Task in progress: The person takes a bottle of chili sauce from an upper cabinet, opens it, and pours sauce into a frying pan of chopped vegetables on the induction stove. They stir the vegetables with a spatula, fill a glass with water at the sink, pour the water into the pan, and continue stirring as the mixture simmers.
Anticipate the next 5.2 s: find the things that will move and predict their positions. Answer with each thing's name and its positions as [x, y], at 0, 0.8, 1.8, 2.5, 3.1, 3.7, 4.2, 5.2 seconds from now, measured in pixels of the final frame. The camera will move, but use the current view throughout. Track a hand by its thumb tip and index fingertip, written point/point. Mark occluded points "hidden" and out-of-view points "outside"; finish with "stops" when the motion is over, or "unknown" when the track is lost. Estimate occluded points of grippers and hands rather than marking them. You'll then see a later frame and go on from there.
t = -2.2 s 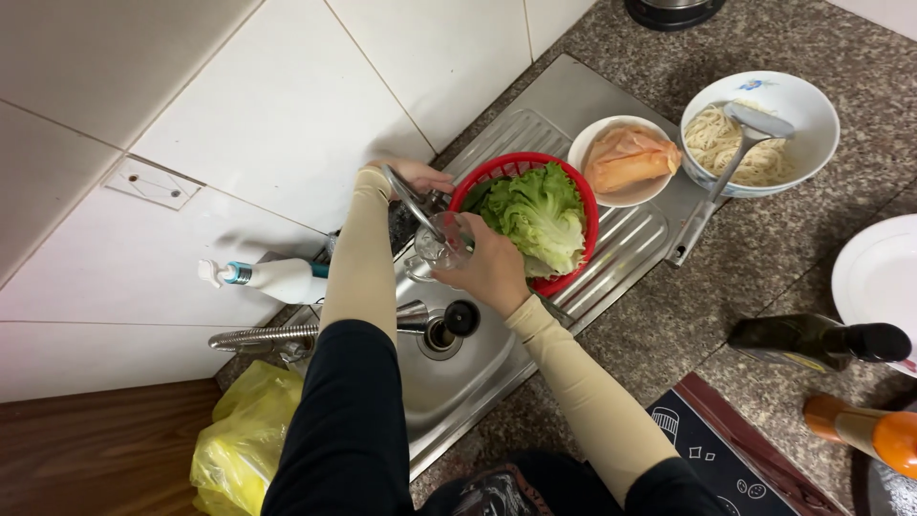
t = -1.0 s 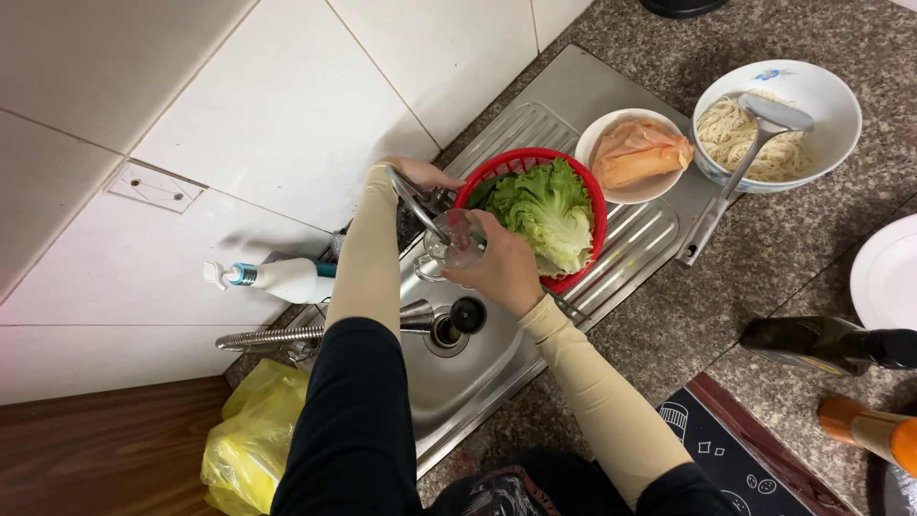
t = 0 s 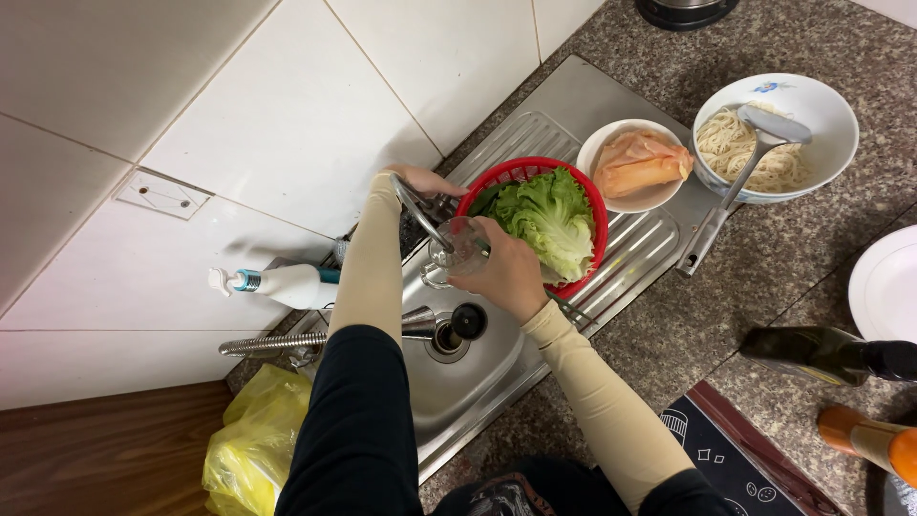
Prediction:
clear glass mug: [460, 247] [461, 247] [472, 255] [618, 380] outside outside outside outside
left hand: [465, 195]/[453, 196] [466, 194]/[461, 192] [426, 160]/[424, 151] [487, 310]/[506, 333] outside outside outside outside
right hand: [453, 281]/[475, 219] [453, 282]/[474, 221] [462, 288]/[491, 226] [592, 436]/[661, 338] outside unknown

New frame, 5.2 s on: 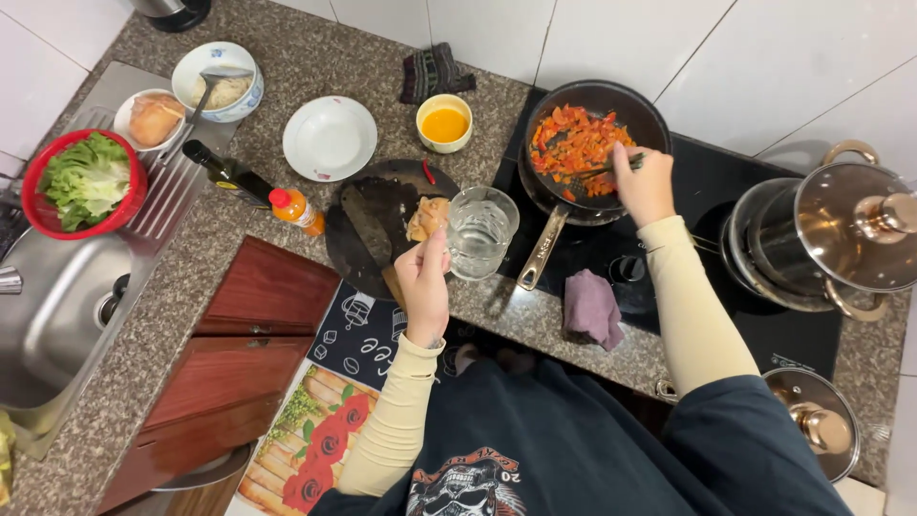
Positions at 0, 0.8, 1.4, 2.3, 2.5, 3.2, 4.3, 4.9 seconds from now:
clear glass mug: [480, 231] [492, 240] [498, 238] [492, 238] [486, 237] [486, 243] stops
green-handled slotted spatula: [599, 169] [613, 151] [592, 186] [617, 131] [617, 118] [666, 138] [634, 174] [643, 192]
left hand: [438, 233]/[435, 269] [450, 244]/[445, 283] [453, 242]/[457, 274] [445, 242]/[445, 279] [442, 242]/[444, 279] [442, 248]/[445, 282] [442, 248]/[451, 275] [444, 249]/[448, 283]
right hand: [612, 147]/[609, 156] [618, 145]/[623, 143] [599, 175]/[596, 169] [629, 124]/[628, 118] [615, 115]/[607, 118] [666, 131]/[658, 131] [650, 164]/[647, 158] [648, 182]/[637, 181]

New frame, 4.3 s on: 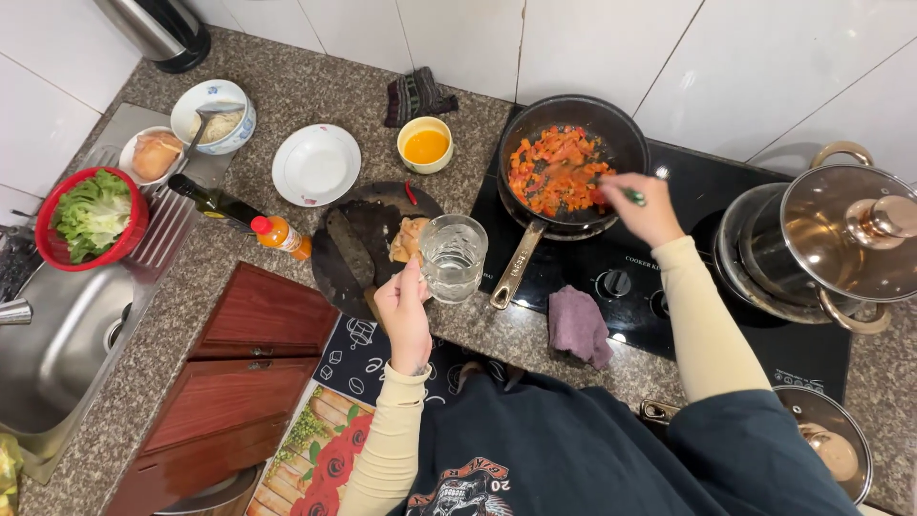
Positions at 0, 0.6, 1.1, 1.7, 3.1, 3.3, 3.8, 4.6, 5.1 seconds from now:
clear glass mug: [451, 257] [453, 259] [494, 188] [532, 144] [439, 188] [434, 188] [429, 197] [417, 226] [411, 230]
green-handled slotted spatula: [608, 186] [618, 204] [626, 165] [638, 185] [567, 169] [577, 166] [605, 164] [571, 159] [554, 182]
left hand: [411, 263]/[421, 289] [412, 265]/[417, 297] [477, 175]/[461, 201] [526, 125]/[505, 142] [405, 187]/[409, 216] [400, 189]/[404, 220] [397, 197]/[399, 229] [384, 229]/[395, 250] [378, 234]/[392, 254]
right hand: [622, 176]/[620, 170] [621, 194]/[612, 193] [646, 161]/[639, 159] [650, 184]/[644, 178] [581, 160]/[581, 156] [580, 166]/[577, 158] [616, 165]/[614, 164] [590, 147]/[586, 147] [565, 169]/[558, 170]

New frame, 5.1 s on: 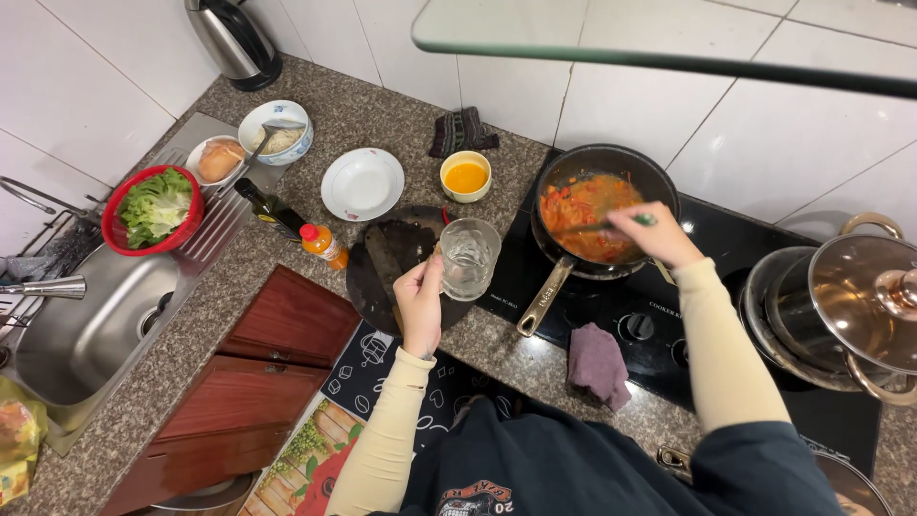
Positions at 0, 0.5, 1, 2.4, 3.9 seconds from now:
clear glass mug: [467, 258] [469, 259] [467, 259] [462, 259] [562, 186]
green-handled slotted spatula: [602, 226] [603, 230] [635, 187] [646, 223] [668, 231]
left hand: [436, 258]/[446, 278] [440, 259]/[452, 271] [437, 262]/[447, 256] [432, 263]/[428, 293] [559, 168]/[537, 185]
right hand: [614, 215]/[606, 216] [615, 237]/[609, 229] [633, 189]/[633, 186] [660, 230]/[659, 227] [681, 238]/[677, 232]

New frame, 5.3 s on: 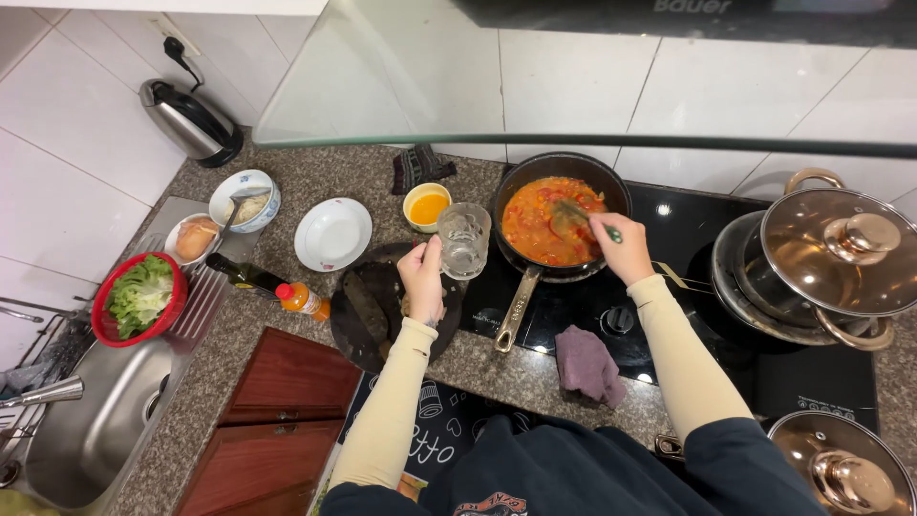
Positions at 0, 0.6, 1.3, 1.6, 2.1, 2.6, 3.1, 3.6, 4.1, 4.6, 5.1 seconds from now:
clear glass mug: [463, 239] [455, 257] [454, 260] [443, 262] [445, 266] [443, 268] [441, 269] [446, 267] stops
green-handled slotted spatula: [587, 219] [558, 243] [563, 208] [579, 225] [623, 224] [572, 246] [612, 226] [590, 243] [605, 233] stops
left hand: [435, 238]/[438, 264] [428, 257]/[430, 283] [426, 261]/[430, 286] [415, 267]/[418, 293] [417, 269]/[422, 293] [416, 271]/[418, 297] [414, 272]/[423, 290] stops
right hand: [589, 226]/[588, 220] [564, 248]/[560, 241] [569, 205]/[570, 200] [588, 227]/[584, 222] [623, 217]/[620, 218] [582, 235]/[576, 234] [614, 218]/[611, 217] [607, 234]/[601, 238] [621, 224]/[616, 227] stops

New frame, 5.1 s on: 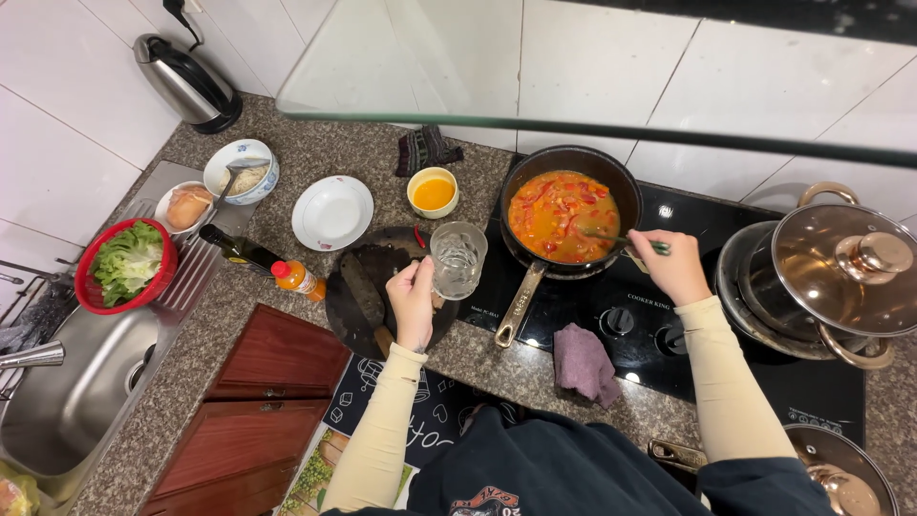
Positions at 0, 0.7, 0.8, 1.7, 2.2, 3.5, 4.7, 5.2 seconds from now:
clear glass mug: [457, 259] [453, 263] [454, 263] [459, 268] [475, 255] [525, 190] [368, 342] [357, 352]
green-handled slotted spatula: [622, 239] [621, 246] [615, 247] [572, 238] [614, 237] [595, 261] [604, 221] [578, 232]
left hand: [428, 261]/[434, 281] [425, 264]/[435, 279] [425, 265]/[435, 282] [430, 270]/[439, 285] [449, 251]/[448, 271] [505, 177]/[497, 201] [339, 360]/[350, 383] [326, 374]/[342, 393]
right hand: [637, 232]/[636, 234] [636, 227]/[631, 237] [624, 228]/[617, 238] [586, 230]/[580, 227] [629, 242]/[624, 237] [605, 262]/[600, 255] [609, 222]/[607, 217] [589, 230]/[588, 224]

